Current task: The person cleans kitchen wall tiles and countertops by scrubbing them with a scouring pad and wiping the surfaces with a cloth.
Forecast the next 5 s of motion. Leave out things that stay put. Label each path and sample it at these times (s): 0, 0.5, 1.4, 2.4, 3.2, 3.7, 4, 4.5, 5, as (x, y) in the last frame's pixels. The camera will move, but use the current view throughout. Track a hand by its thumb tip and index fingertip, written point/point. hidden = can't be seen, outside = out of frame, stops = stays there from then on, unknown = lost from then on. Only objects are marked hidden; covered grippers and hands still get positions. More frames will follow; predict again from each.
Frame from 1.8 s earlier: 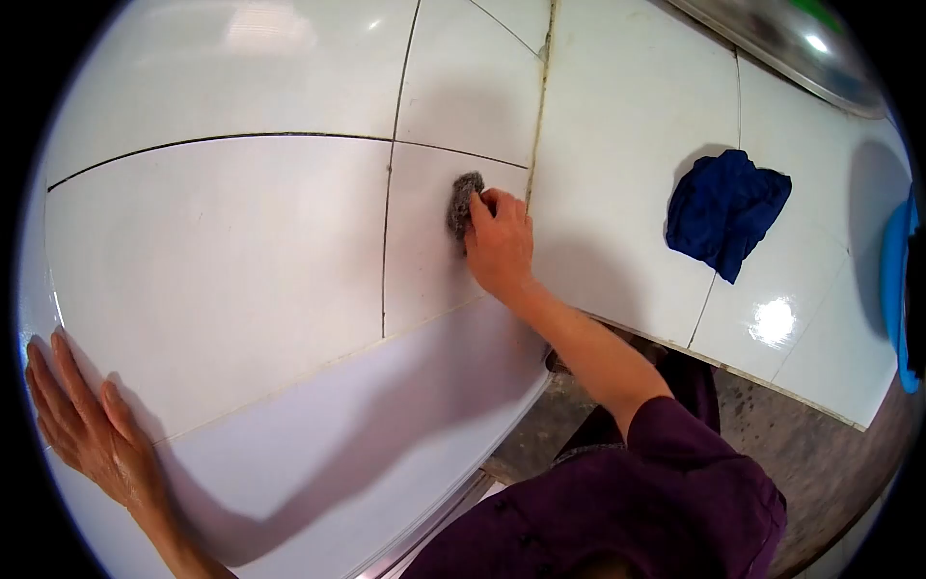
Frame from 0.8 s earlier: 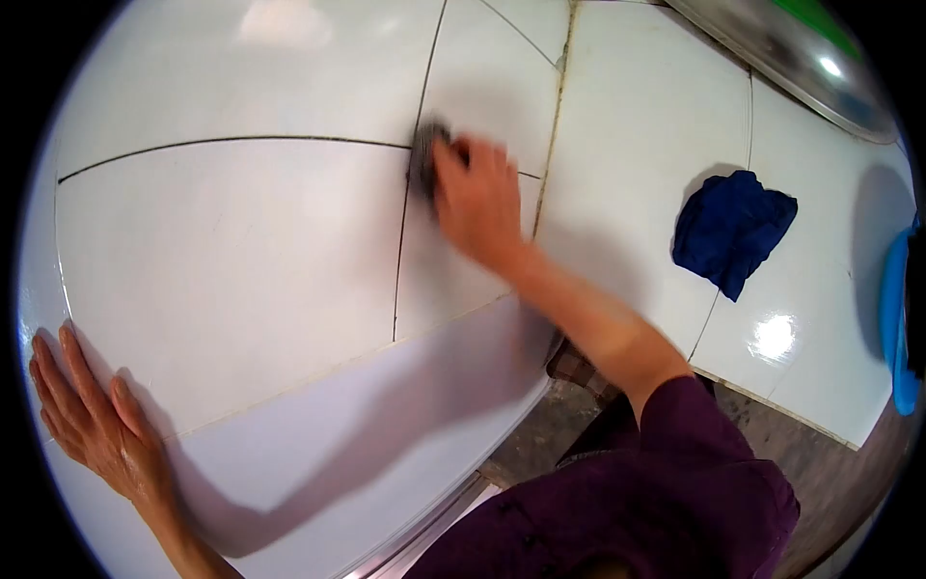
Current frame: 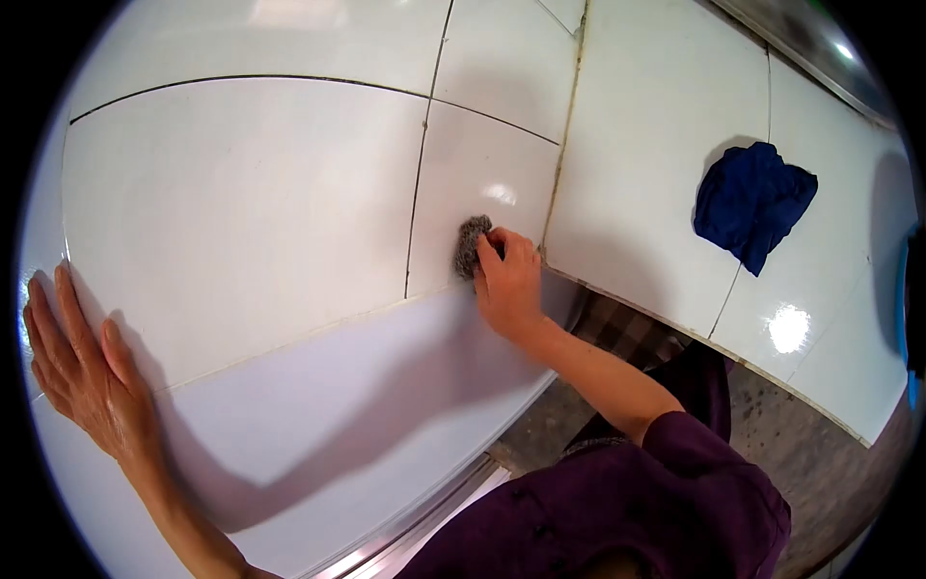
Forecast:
gray steel wool scouring pad: (475, 246) (449, 247) (440, 261) (481, 275) (444, 307) (467, 298) (476, 293) (459, 278) (540, 228)
right hand: (475, 276)/(470, 248) (468, 263)/(454, 235) (461, 265)/(443, 237) (479, 300)/(472, 276) (461, 325)/(453, 299) (472, 314)/(464, 291) (479, 311)/(471, 290) (476, 287)/(474, 261) (540, 225)/(545, 222)

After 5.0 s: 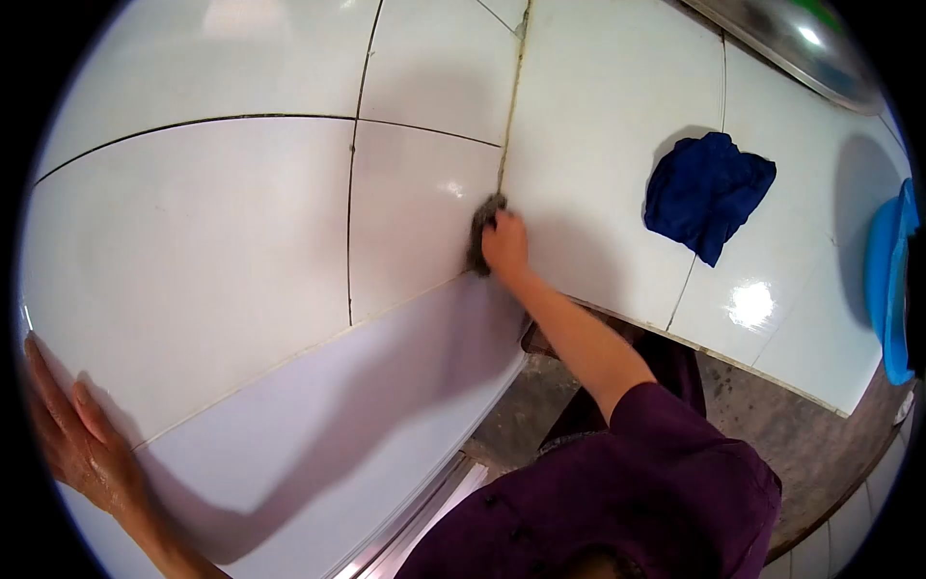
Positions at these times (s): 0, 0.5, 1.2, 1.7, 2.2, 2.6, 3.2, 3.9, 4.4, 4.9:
gray steel wool scouring pad: (486, 232) (511, 117) (528, 111) (519, 182) (509, 252) (504, 251) (504, 247) (518, 199) (537, 82) (556, 35)
left hand: (80, 386)/(43, 348) (92, 405)/(57, 384) (85, 403)/(44, 369) unknown
right hand: (486, 229)/(491, 224) (515, 120)/(519, 116) (520, 130)/(521, 126) unknown

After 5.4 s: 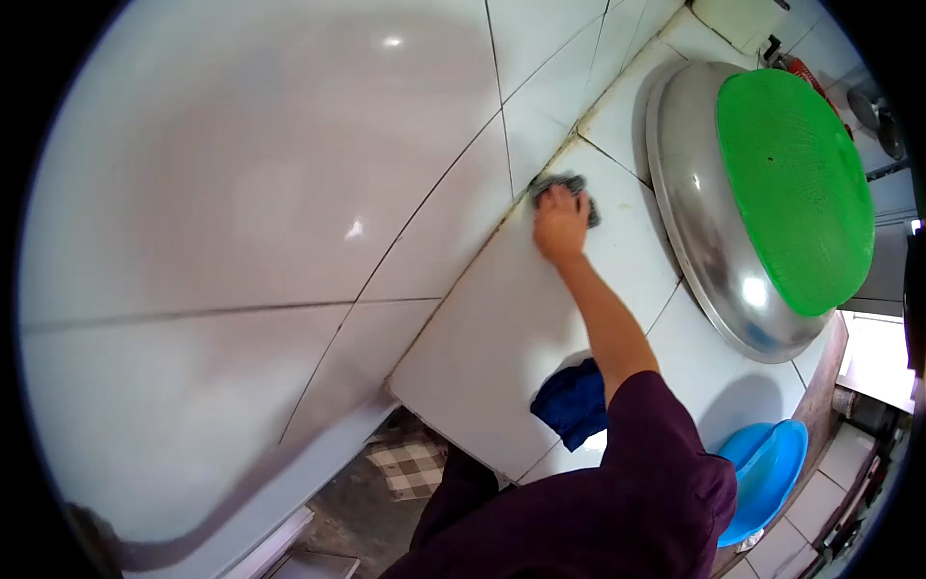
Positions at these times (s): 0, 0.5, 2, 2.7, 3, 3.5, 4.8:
gray steel wool scouring pad: (564, 198) (492, 288) (560, 187) (630, 232) (629, 223) (630, 195) (616, 198)
right hand: (536, 217)/(541, 203) (639, 307)/(652, 287) (642, 324)/(660, 302) stops

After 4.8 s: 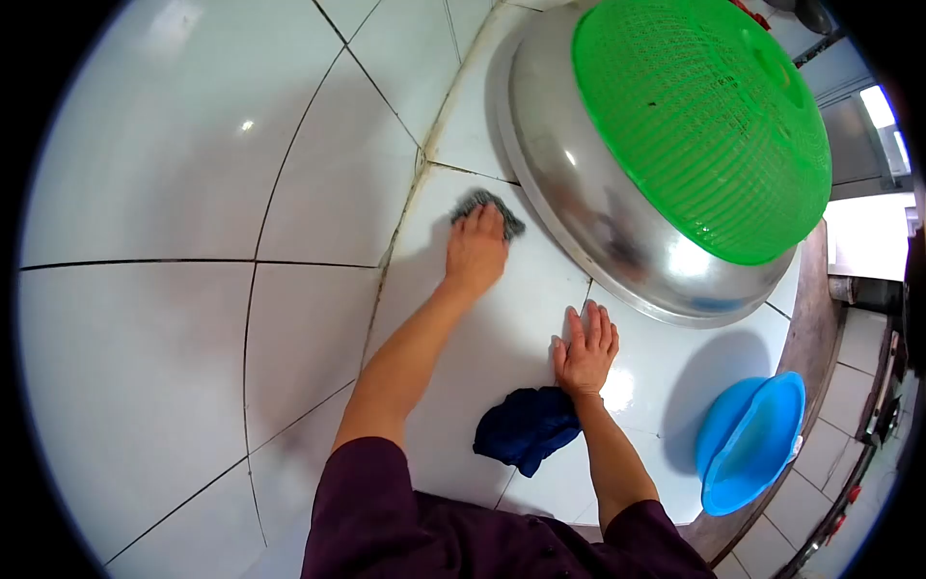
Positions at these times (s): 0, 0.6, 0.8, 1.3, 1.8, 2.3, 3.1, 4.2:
gray steel wool scouring pad: (488, 214) (420, 231) (431, 195) (437, 177) (525, 226) (399, 294) (367, 280) (265, 71)
left hand: (504, 254)/(501, 225) (450, 245)/(428, 221) (456, 218)/(434, 191) (461, 197)/(439, 173) (526, 246)/(527, 215) (425, 318)/(401, 289) (377, 297)/(374, 273) (290, 150)/(295, 96)

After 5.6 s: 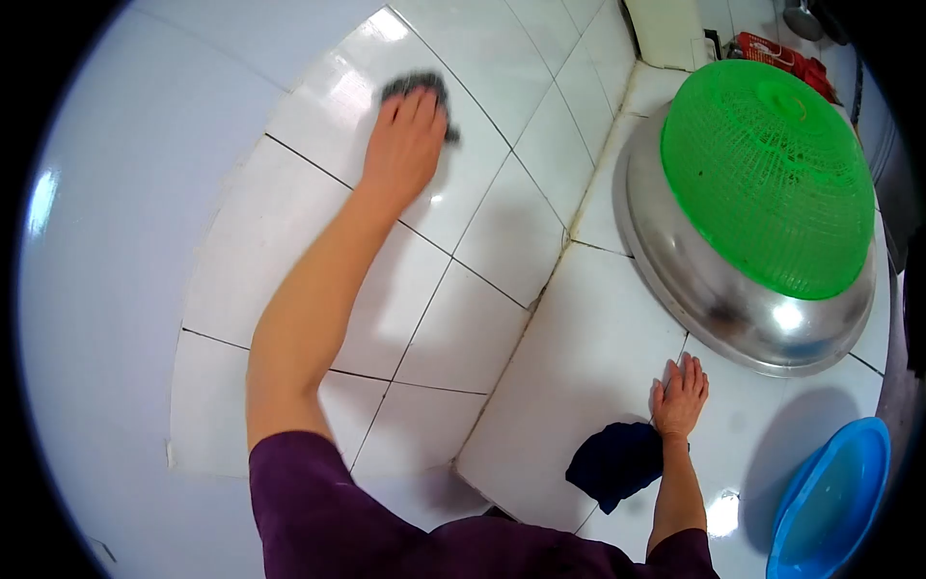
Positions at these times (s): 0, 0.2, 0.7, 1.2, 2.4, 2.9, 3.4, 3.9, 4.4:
gray steel wool scouring pad: (421, 103) (336, 130) (525, 262) (492, 260) (470, 289) (512, 259) (527, 254) (562, 327) (525, 307)
left hand: (420, 130)/(428, 110) (356, 164)/(366, 129) (526, 272)/(529, 257) (495, 270)/(500, 251) (473, 305)/(480, 290) (518, 272)/(521, 262) (530, 289)/(531, 278) (542, 388)/(532, 363) (544, 391)/(529, 365)
right hand: (661, 384)/(674, 364) (661, 384)/(674, 364) (663, 384)/(675, 365) (663, 382)/(676, 362) (665, 383)/(676, 365) (665, 381)/(676, 365) (666, 381)/(676, 365) (652, 369)/(663, 350) (523, 300)/(531, 285)

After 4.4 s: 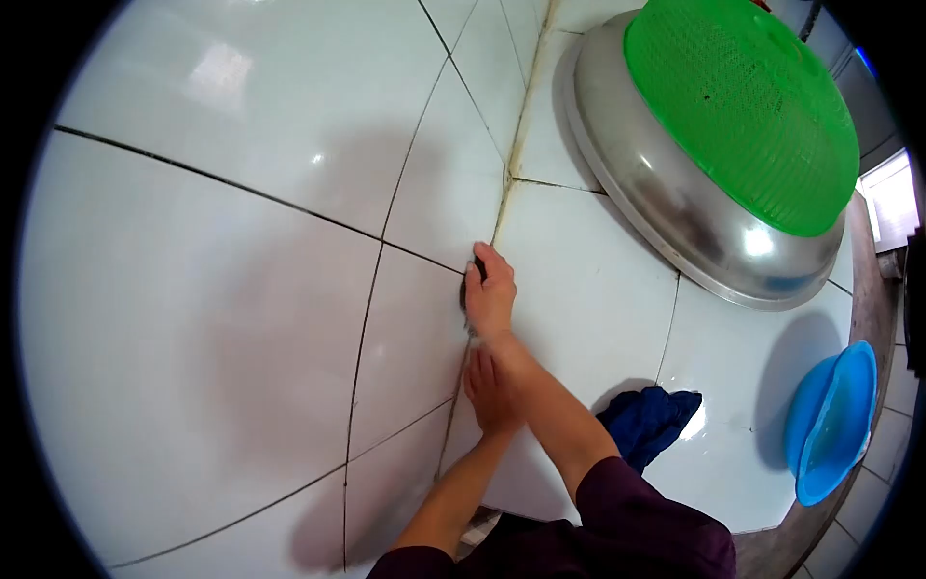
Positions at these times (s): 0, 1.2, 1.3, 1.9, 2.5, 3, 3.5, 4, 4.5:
gray steel wool scouring pad: (475, 279) (479, 260) (473, 261) (476, 269) (468, 172) (428, 180) (400, 139) (344, 7) outside
right hand: (471, 272)/(478, 250) (479, 266)/(478, 248) (472, 269)/(472, 248) (475, 269)/(475, 250) (470, 178)/(472, 154) (429, 194)/(419, 156) (400, 156)/(388, 116) (344, 45)/(330, 1) outside

